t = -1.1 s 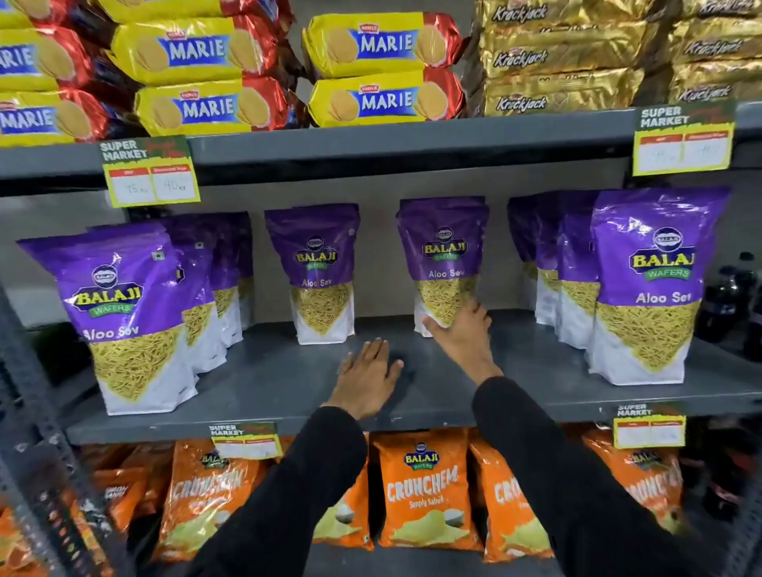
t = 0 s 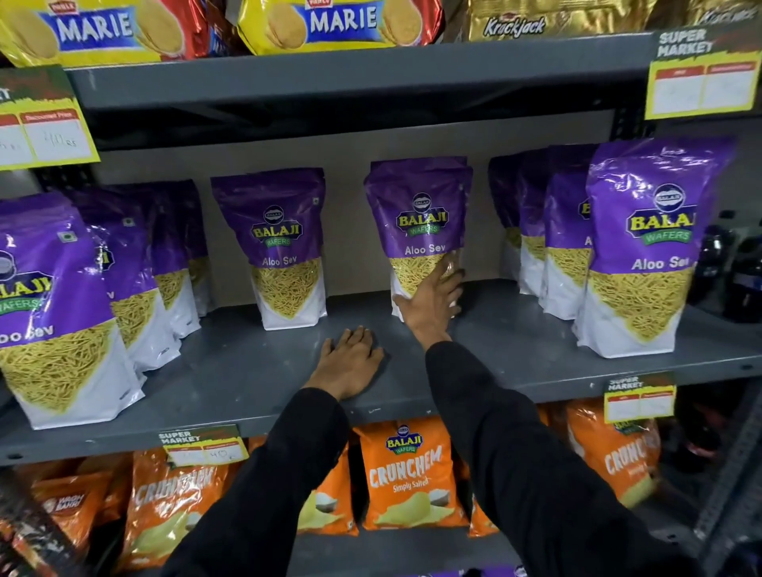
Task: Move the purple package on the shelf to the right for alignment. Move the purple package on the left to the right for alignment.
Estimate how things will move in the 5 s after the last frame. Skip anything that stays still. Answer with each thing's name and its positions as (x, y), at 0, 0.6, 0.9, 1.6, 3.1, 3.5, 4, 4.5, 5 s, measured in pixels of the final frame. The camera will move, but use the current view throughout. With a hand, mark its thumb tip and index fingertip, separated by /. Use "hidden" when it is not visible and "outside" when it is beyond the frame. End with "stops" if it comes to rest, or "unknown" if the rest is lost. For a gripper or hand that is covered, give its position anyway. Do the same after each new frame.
purple Balaji Aloo Sev pouch: (420, 244) (447, 260) (455, 264) stops
purple Balaji Aloo Sev pouch: (279, 249) (279, 249) (279, 249) (279, 249) (266, 248) (274, 246) (264, 258) (240, 295) (227, 305)
left hand: (379, 347)/(369, 330) (379, 352)/(369, 340) (381, 358)/(370, 346) (379, 358)/(371, 350) (208, 384)/(216, 361) (211, 378)/(217, 352) (210, 381)/(215, 355) (208, 385)/(215, 360) (204, 389)/(211, 364)
right hand: (395, 299)/(453, 257) (414, 338)/(492, 282) (419, 346)/(500, 288) (420, 336)/(500, 283) (232, 308)/(314, 278) (243, 307)/(315, 277) (237, 326)/(306, 279) (210, 388)/(297, 321) (232, 367)/(305, 331)

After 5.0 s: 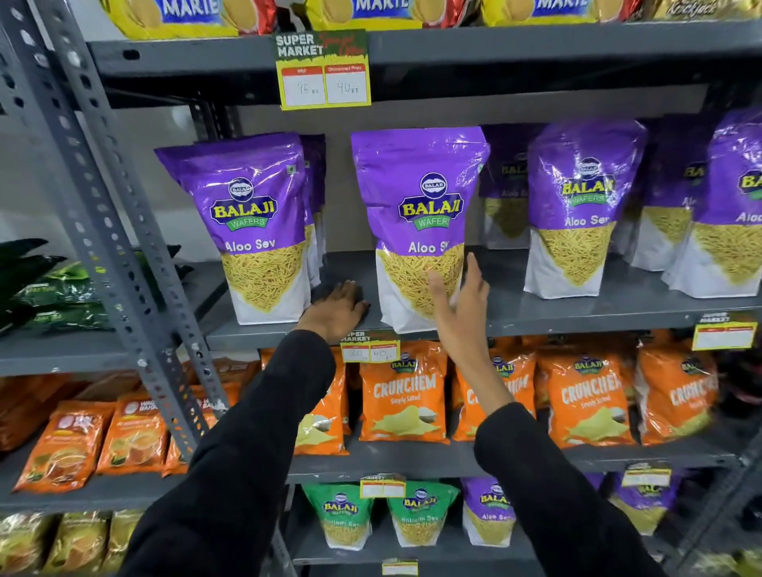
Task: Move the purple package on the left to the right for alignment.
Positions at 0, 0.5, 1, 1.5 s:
purple Balaji Aloo Sev pouch: (420, 228) (413, 224) (404, 215) (403, 216)
right hand: (429, 274)/(471, 255) (383, 301)/(442, 251) (375, 289)/(431, 243) (374, 289)/(428, 246)

